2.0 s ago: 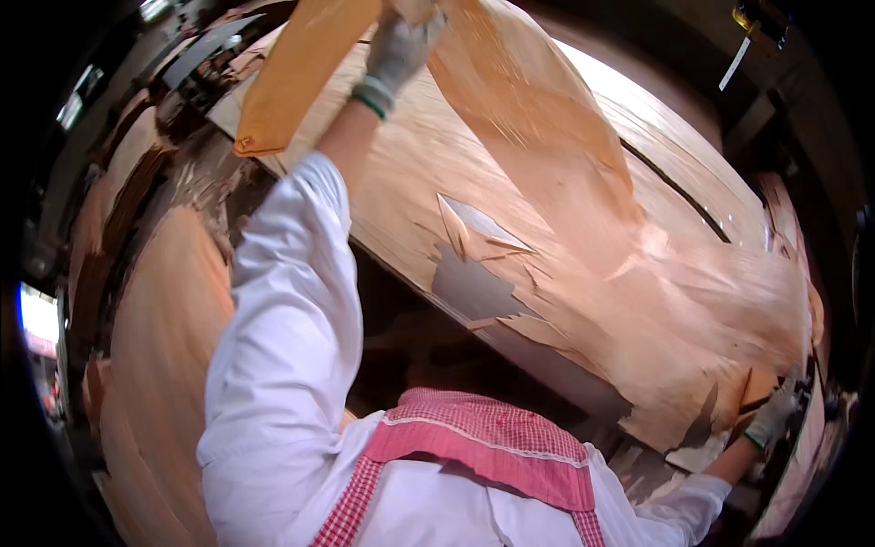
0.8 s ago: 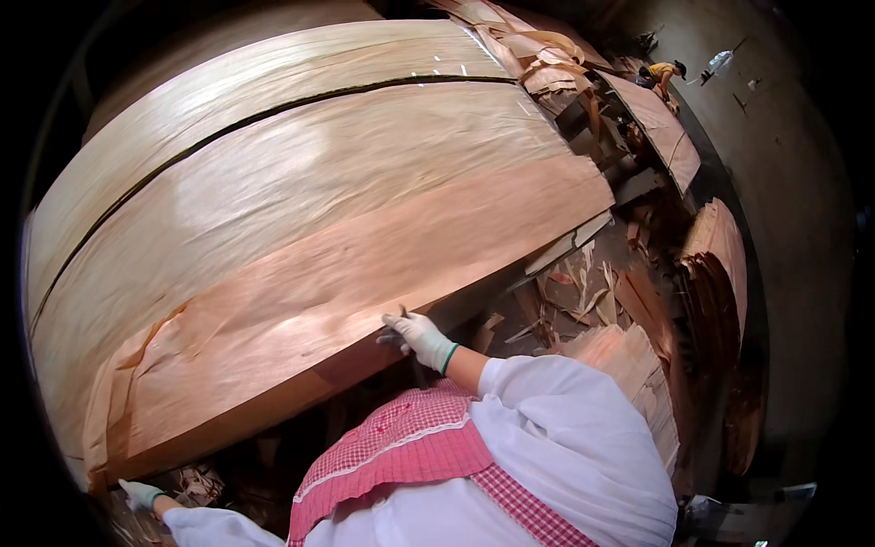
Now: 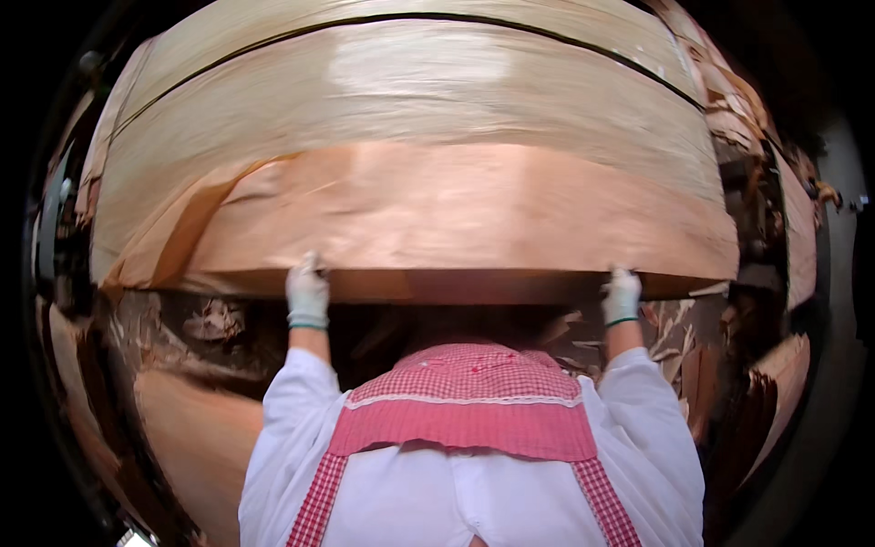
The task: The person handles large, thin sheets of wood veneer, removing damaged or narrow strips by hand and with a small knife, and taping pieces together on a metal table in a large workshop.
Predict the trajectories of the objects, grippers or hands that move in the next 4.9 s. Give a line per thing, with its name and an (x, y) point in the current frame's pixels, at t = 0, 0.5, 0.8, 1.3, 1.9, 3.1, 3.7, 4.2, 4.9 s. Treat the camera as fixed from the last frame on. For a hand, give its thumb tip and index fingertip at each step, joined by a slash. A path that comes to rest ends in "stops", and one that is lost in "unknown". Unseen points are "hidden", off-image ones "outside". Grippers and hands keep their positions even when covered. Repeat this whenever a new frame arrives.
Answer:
long reddish veneer sheet: (444, 212) (505, 238) (516, 233) (517, 235) (516, 231) (449, 228) (394, 226) stops
small dark knife: hidden hidden hidden hidden hidden hidden (506, 233) (480, 225) (373, 286)
left hand: (307, 252)/(315, 257) (259, 265)/(268, 265) (257, 260)/(267, 263) (260, 262)/(267, 264) (259, 261)/(266, 261) (281, 259)/(274, 254) (303, 253)/(285, 251) (266, 214)/(253, 201) (274, 204)/(253, 196)
right hand: (615, 265)/(617, 269) (602, 282)/(601, 289) (593, 284)/(591, 289) (601, 283)/(601, 290) (601, 282)/(603, 291) (621, 297)/(620, 302) (507, 242)/(510, 233) (481, 234)/(486, 226) (377, 295)/(386, 293)

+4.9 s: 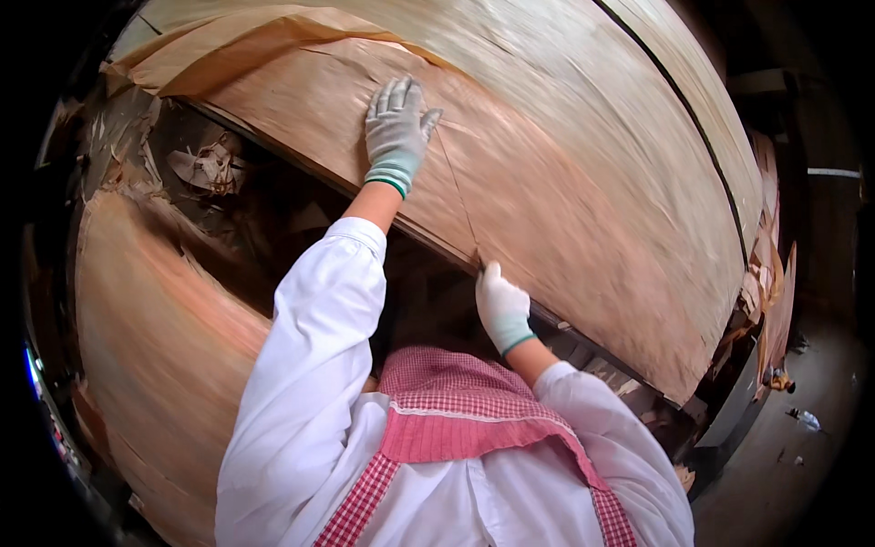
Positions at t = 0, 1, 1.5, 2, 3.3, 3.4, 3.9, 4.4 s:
creased veneer offcut: hidden hidden hidden hidden hidden hidden (343, 97) (353, 155)
small dark knife: (481, 263) (516, 144) (634, 258) (682, 328) (698, 299) (674, 227) (500, 103) (703, 67)
left hand: (437, 109)/(416, 81) (408, 121)/(388, 71) (599, 228)/(612, 209) (653, 304)/(664, 290) (554, 223)/(552, 209) (506, 185)/(503, 170) (517, 179)/(503, 162) (551, 199)/(542, 170)
right hand: (481, 274)/(492, 278) (534, 154)/(537, 158) (642, 268)/(643, 269) (686, 335)/(685, 334) (690, 305)/(688, 304) (671, 232)/(670, 222) (508, 119)/(505, 114) (688, 50)/(647, 33)

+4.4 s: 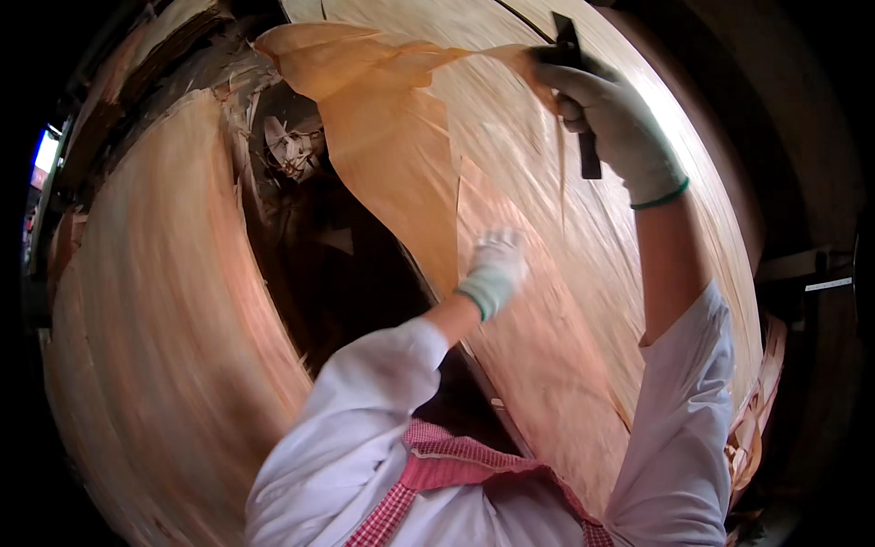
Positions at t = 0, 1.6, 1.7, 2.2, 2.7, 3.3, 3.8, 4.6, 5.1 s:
creased veneer offcut: (390, 137) (709, 464) (686, 462) (621, 411) (629, 444) (642, 419) stops
small dark knife: (576, 89) outside outside (685, 502) (668, 510) (647, 519) (650, 510) (653, 515) (643, 478)
left hand: (518, 259)/(520, 235) (749, 469)/(772, 471) (714, 462)/(732, 456) (641, 411)/(632, 395) (652, 516)/(657, 510) (652, 510)/(659, 499) (651, 511)/(658, 500) (651, 503)/(661, 493) (638, 466)/(649, 455)
right hand: (547, 70)/(541, 75) outside outside (681, 506)/(688, 500) (638, 536)/(637, 532) (643, 527)/(645, 524) (654, 514)/(654, 512) (651, 519)/(645, 518) (643, 487)/(644, 484)

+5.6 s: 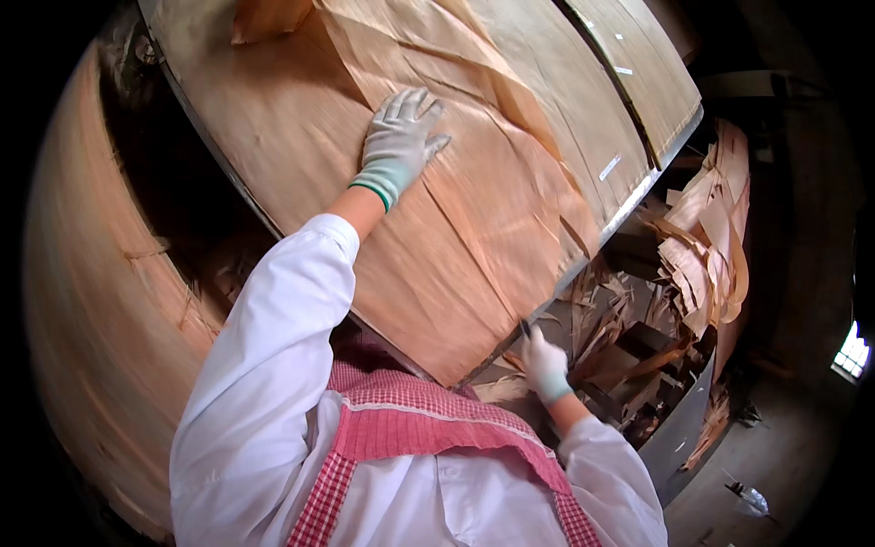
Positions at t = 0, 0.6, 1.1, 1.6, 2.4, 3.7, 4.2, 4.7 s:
creased veneer offcut: (417, 55) (417, 55) (417, 55) (429, 30) (755, 166) (708, 254) (707, 216) (707, 216)
small dark knife: (525, 330) (464, 148) (580, 149) outside hidden hidden (741, 228) (678, 215)
left hand: (443, 135)/(438, 99) (436, 141)/(429, 88) (448, 145)/(445, 111) (454, 178)/(450, 177) (424, 147)/(418, 139) (645, 250)/(639, 234) (574, 219)/(564, 222) (673, 251)/(668, 237)
right hand: (524, 338)/(531, 334) (482, 170)/(487, 170) (567, 169)/(588, 148) (552, 14)/(557, 14) (828, 376)/(830, 367) (782, 293)/(776, 291) (743, 221)/(737, 218) (674, 229)/(669, 231)

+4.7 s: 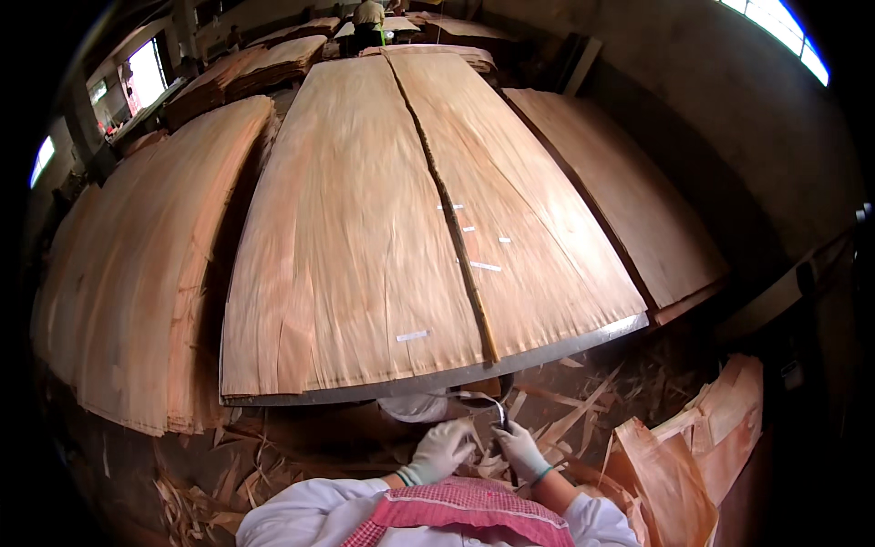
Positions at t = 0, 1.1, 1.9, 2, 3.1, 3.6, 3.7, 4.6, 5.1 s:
small dark knife: (503, 416) (586, 412) (563, 392) (545, 390) hidden hidden hidden (348, 275) (344, 251)
white tape strip: (479, 397) (539, 418) (523, 389) (509, 389) (257, 479) (411, 428) (471, 428) (351, 303) (374, 325)
left hand: (472, 448)/(466, 429) (526, 415)/(528, 411) (479, 391)/(477, 398) (478, 387)/(474, 395) (317, 463)/(316, 458) (329, 426)/(319, 417) (415, 416)/(407, 404) (289, 264)/(282, 257) (305, 280)/(284, 267)
right hand: (489, 428)/(485, 430) (569, 412)/(566, 414) (578, 382)/(578, 379) (549, 383)/(546, 382) (416, 445)/(408, 434) (548, 414)/(548, 408) (509, 409)/(495, 391) (336, 282)/(341, 288) (338, 261)/(342, 259)

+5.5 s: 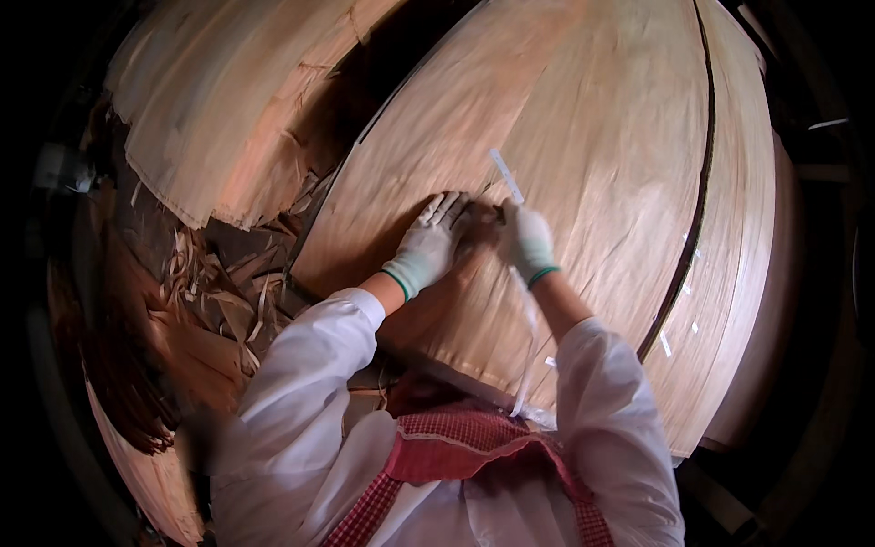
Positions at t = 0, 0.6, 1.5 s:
small dark knife: (499, 213) (502, 384) (513, 289)
white tape strip: (528, 325) (421, 354) (488, 387)
left hand: (468, 240)/(468, 208) (359, 320)/(357, 316) (454, 320)/(440, 291)
right hand: (496, 212)/(504, 213) (481, 388)/(484, 382) (497, 302)/(502, 303)

